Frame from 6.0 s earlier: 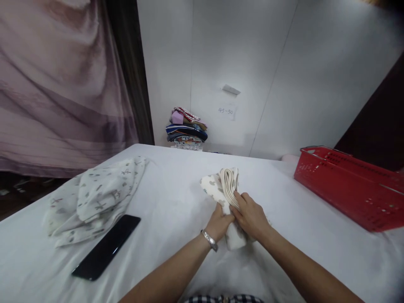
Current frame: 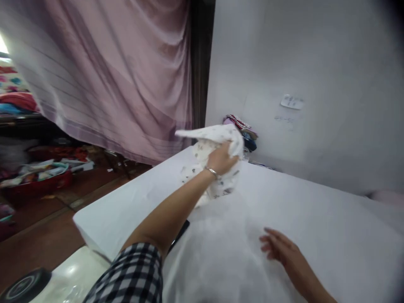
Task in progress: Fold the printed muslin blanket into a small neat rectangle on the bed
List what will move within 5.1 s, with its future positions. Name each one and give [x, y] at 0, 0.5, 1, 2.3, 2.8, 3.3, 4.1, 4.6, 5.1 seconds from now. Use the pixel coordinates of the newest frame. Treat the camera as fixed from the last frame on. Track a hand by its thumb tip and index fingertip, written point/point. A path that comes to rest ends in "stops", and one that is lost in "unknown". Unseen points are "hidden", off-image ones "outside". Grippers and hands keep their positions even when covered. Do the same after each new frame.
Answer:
white printed muslin blanket: [215, 160] [290, 226] [292, 247] [272, 224] [293, 248] [293, 266] [303, 265] [283, 259] [305, 264]
left hand: [237, 159]/[233, 147] [298, 269]/[297, 261] [301, 255]/[295, 254] [325, 284]/[317, 260] [252, 186]/[251, 191] [238, 198]/[239, 204] [284, 263]/[280, 272] unknown
right hand: [274, 238]/[266, 232] [355, 265]/[329, 253] [377, 274]/[341, 257] [338, 276]/[321, 258] [401, 290]/[387, 277] outside [292, 277]/[293, 283] [378, 281]/[382, 293] outside

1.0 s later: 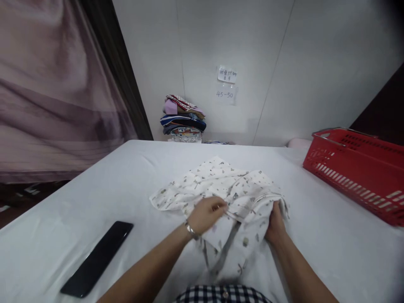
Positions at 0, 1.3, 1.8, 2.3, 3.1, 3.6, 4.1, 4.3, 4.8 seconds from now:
white printed muslin blanket: [226, 206] [207, 196] [223, 208] [225, 220] [228, 217] [221, 218] [232, 215] [232, 214] [231, 211]
left hand: [226, 211]/[226, 211] [242, 223]/[239, 208] [182, 169]/[183, 175] [173, 185]/[178, 190] [214, 223]/[212, 231] unknown
right hand: [273, 199]/[258, 197] [248, 214]/[242, 205] [282, 202]/[278, 198] [290, 195]/[292, 187] [219, 231]/[223, 234] [270, 204]/[273, 210] [311, 205]/[323, 195] [279, 194]/[277, 186] [250, 203]/[249, 200]

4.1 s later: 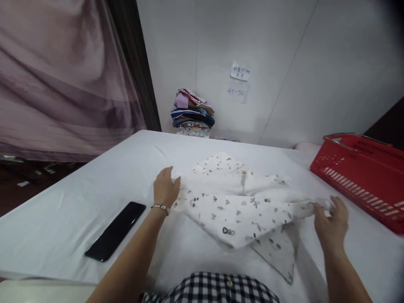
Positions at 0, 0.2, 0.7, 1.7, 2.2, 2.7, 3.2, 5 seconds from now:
white printed muslin blanket: [239, 205] [238, 204] [236, 203] [227, 191] [231, 191] [229, 190] [227, 192] [232, 189]
left hand: [180, 178]/[175, 168] [211, 183]/[211, 176] [227, 191]/[220, 192] [177, 160]/[174, 154] [226, 182]/[224, 179] [208, 166]/[207, 170] [178, 171]/[179, 166] [186, 160]/[181, 153]
right hand: [317, 203]/[329, 195] [286, 190]/[284, 182] [255, 197]/[254, 194] [291, 187]/[295, 178] [251, 185]/[250, 179] [273, 183]/[275, 182] [282, 185]/[283, 178] [270, 181]/[271, 174]

